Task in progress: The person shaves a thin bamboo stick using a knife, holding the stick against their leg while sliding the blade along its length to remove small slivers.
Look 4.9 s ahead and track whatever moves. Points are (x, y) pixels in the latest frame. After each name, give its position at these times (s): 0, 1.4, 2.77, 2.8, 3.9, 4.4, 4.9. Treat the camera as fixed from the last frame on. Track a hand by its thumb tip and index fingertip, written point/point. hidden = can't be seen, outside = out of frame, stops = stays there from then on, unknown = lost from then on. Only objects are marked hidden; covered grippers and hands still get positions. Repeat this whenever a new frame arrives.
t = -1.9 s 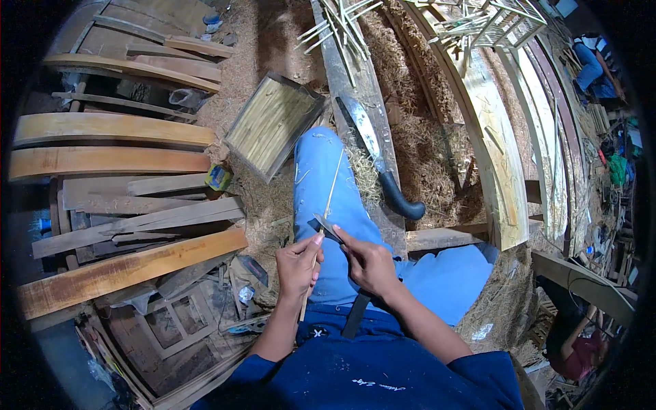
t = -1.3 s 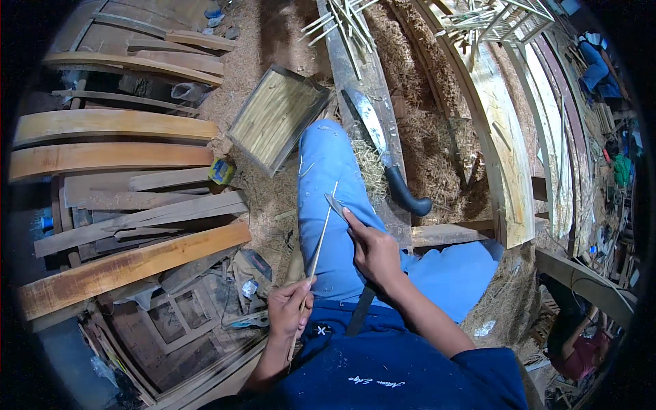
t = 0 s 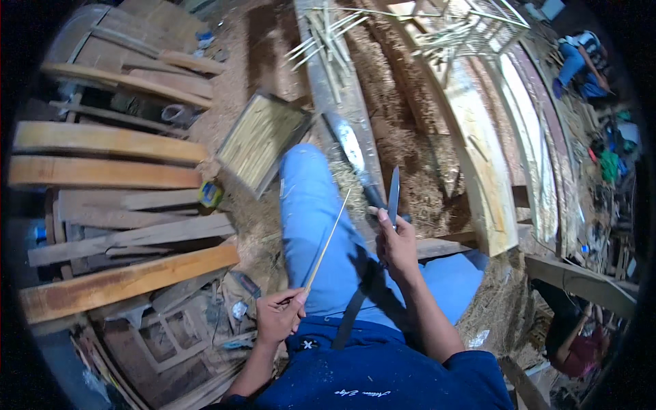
thin bamboo stick: (315, 270) (313, 245) (310, 237) (310, 238) (307, 237) stops
small carving knife: (392, 221) (331, 250) (325, 225) (325, 217) (321, 207) (323, 245) (320, 212)
left hand: (302, 296)/(307, 292) (316, 246)/(313, 234) (308, 241)/(310, 236) stops
right hand: (379, 214)/(370, 211) (340, 259)/(333, 239) (321, 228)/(320, 218) (322, 223)/(321, 213) (323, 216)/(321, 206) (327, 247)/(326, 239) (325, 219)/(322, 209)

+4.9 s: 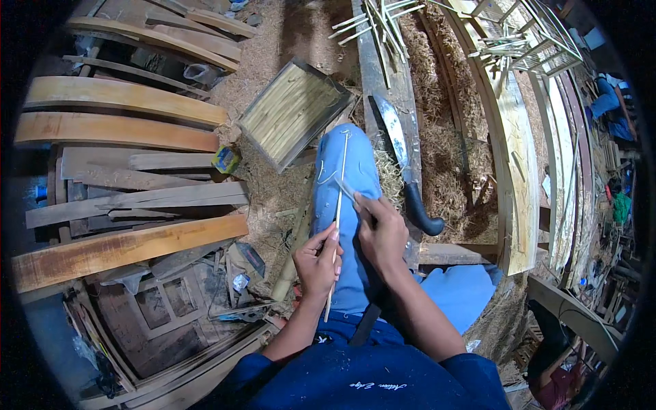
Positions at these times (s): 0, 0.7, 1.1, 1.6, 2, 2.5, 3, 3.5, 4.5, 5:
thin bamboo stick: (337, 225) (338, 230) (336, 227) (338, 231) (358, 234) (408, 242) (436, 242) (432, 249) (410, 257) (409, 249)
small carving knife: (358, 204) (361, 208) (353, 242) (356, 221) (411, 187) (479, 215) (497, 241) (454, 284) (440, 289) (429, 274)
left hand: (336, 233)/(338, 224) (336, 240)/(337, 230) (335, 235)/(335, 225) (337, 242)/(336, 231) (349, 253)/(351, 239) (405, 249)/(408, 235) (430, 246)/(425, 241) (425, 259)/(428, 256) (407, 268)/(413, 254) (404, 256)/(410, 245)
right hand: (362, 212)/(361, 200) (362, 220)/(361, 207) (356, 246)/(356, 236) (358, 231)/(356, 219) (406, 183)/(404, 180) (475, 197)/(458, 197) (510, 222)/(488, 208) (456, 276)/(450, 262) (438, 281)/(439, 262) (423, 284)/(439, 258)

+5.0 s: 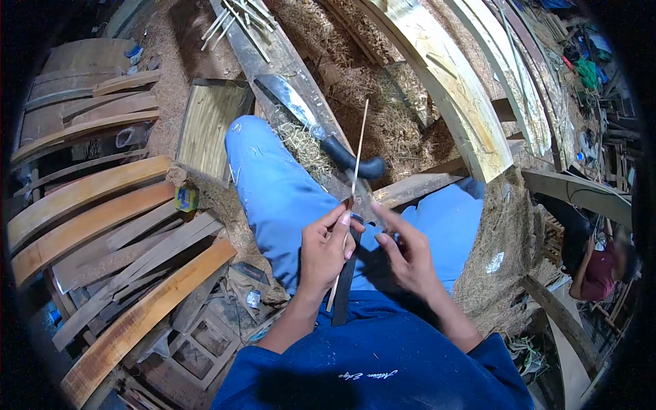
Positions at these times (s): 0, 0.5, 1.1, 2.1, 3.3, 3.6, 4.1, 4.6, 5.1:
thin bamboo stick: (351, 205) (353, 205) (359, 205) (361, 212) (361, 196) (356, 209) stops
small carving knife: (381, 222) (368, 230) (370, 229) (390, 205) (383, 209) (384, 210) (382, 216) stops
left hand: (346, 215)/(352, 200) (345, 223)/(357, 241) (344, 225)/(355, 258) (350, 218)/(360, 254) (354, 199)/(363, 227) (356, 202)/(361, 231) (354, 205)/(358, 234) stops
right hand: (381, 235)/(384, 202) (376, 254)/(366, 225) (380, 252)/(369, 226) (395, 233)/(389, 203) (390, 231)/(383, 205) (390, 229)/(383, 204) (391, 233)/(383, 209) stops

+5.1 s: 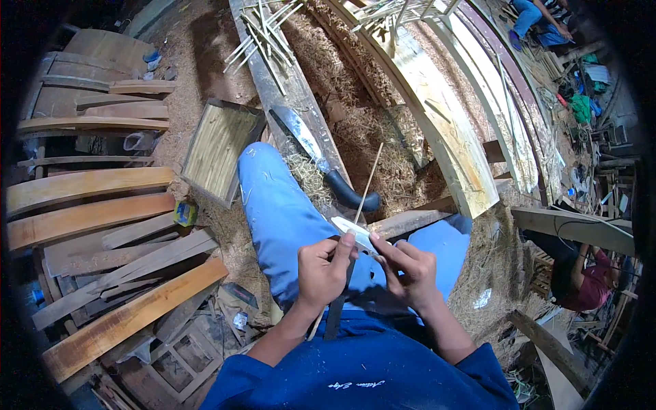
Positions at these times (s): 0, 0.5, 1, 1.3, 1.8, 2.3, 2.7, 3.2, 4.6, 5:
thin bamboo stick: (351, 238) (348, 240) (282, 254) (279, 254) (280, 261) (276, 280) (273, 245) (276, 253) (275, 291) (275, 249)
small carving knife: (373, 243) (397, 213) (327, 229) (292, 243) (293, 242) (287, 217) (283, 227) (290, 221) (287, 218) (287, 234)
left hand: (349, 233)/(351, 262) (349, 232)/(344, 265) (283, 239)/(287, 234) (279, 243)/(278, 238) (280, 257)/(280, 249) (273, 281)/(274, 267) (272, 232)/(274, 224) (274, 246)/(276, 237) (276, 293)/(276, 279) (277, 240)/(277, 232)
right hand: (378, 260)/(372, 235) (395, 232)/(393, 207) (336, 244)/(322, 220) (311, 258)/(292, 238) (309, 259)/(289, 237) (302, 232)/(285, 210) (298, 239)/(279, 217) (303, 240)/(283, 219) (301, 234)/(283, 213) (303, 242)/(281, 222)

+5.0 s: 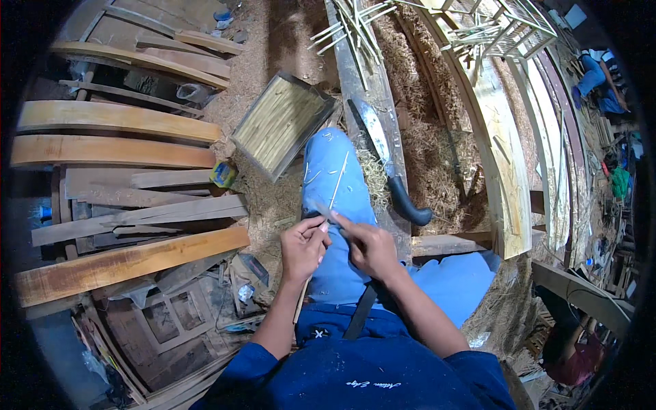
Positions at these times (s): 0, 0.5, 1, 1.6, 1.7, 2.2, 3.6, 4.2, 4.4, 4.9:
thin bamboo stick: (322, 236) (311, 270) (317, 246) (312, 271) (319, 248) (312, 264) (303, 281) (305, 278) (303, 282) (313, 270)
small carving knife: (339, 224) (344, 212) (337, 222) (340, 213) (338, 221) (338, 226) (344, 216) (341, 227) (349, 214) (368, 201)
left hand: (326, 228)/(328, 219) (311, 271)/(314, 259) (318, 246)/(319, 235) (312, 272)/(313, 260) (319, 252)/(321, 243) (311, 264)/(316, 254) (302, 284)/(306, 274) (307, 282)/(307, 270) (305, 285)/(305, 274) (315, 267)/(316, 255)
right hand: (351, 237)/(337, 212) (352, 230)/(340, 206) (349, 238)/(335, 213) (351, 232)/(340, 207) (350, 238)/(337, 215) (350, 243)/(336, 220) (357, 239)/(342, 209) (357, 246)/(341, 222) (362, 238)/(347, 210) (374, 220)/(367, 195)

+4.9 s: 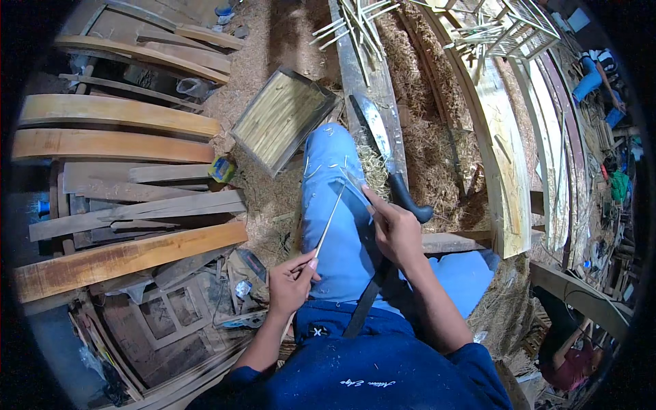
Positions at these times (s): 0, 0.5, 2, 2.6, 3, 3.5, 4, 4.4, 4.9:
thin bamboo stick: (312, 266) (322, 245) (319, 242) (307, 269) (319, 245) (304, 273) (317, 258) (317, 259) (309, 274)
small carving knife: (368, 197) (340, 231) (334, 238) (347, 219) (333, 241) (345, 224) (344, 240) (393, 198) (346, 221)
left hand: (314, 263)/(315, 251) (322, 250)/(319, 240) (314, 259)/(316, 249) (299, 283)/(305, 274) (311, 263)/(316, 253) (297, 288)/(303, 279) (312, 276)/(314, 261) (312, 276)/(314, 262) (304, 290)/(308, 273)
right hand: (374, 216)/(368, 190) (347, 248)/(339, 223) (344, 255)/(332, 230) (354, 241)/(344, 215) (345, 259)/(332, 233) (354, 241)/(346, 218) (364, 247)/(353, 225) (390, 214)/(390, 188) (364, 246)/(347, 217)

